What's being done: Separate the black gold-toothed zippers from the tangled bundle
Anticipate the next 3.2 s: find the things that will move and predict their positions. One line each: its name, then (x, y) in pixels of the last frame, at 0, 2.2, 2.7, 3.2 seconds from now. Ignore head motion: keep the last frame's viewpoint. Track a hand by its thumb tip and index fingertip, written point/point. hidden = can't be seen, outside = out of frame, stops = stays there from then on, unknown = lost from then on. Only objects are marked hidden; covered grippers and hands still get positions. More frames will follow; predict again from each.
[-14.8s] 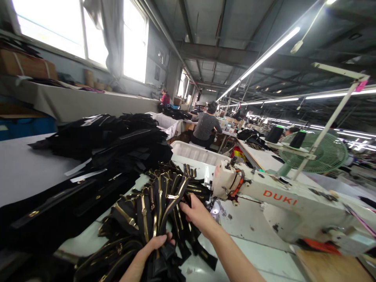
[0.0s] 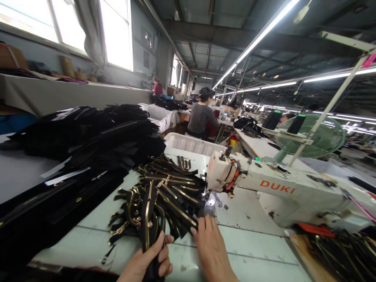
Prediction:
bunch of black gold-toothed zippers: (147, 223) hidden hidden (133, 226)
right hand: (198, 230)/(196, 228) (198, 211)/(201, 203) (179, 240)/(180, 237) (189, 212)/(186, 213)

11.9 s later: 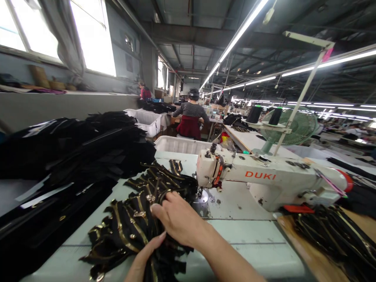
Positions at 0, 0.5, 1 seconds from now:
right hand: (153, 206)/(159, 223) (176, 212)/(176, 209) (190, 235)/(183, 232)

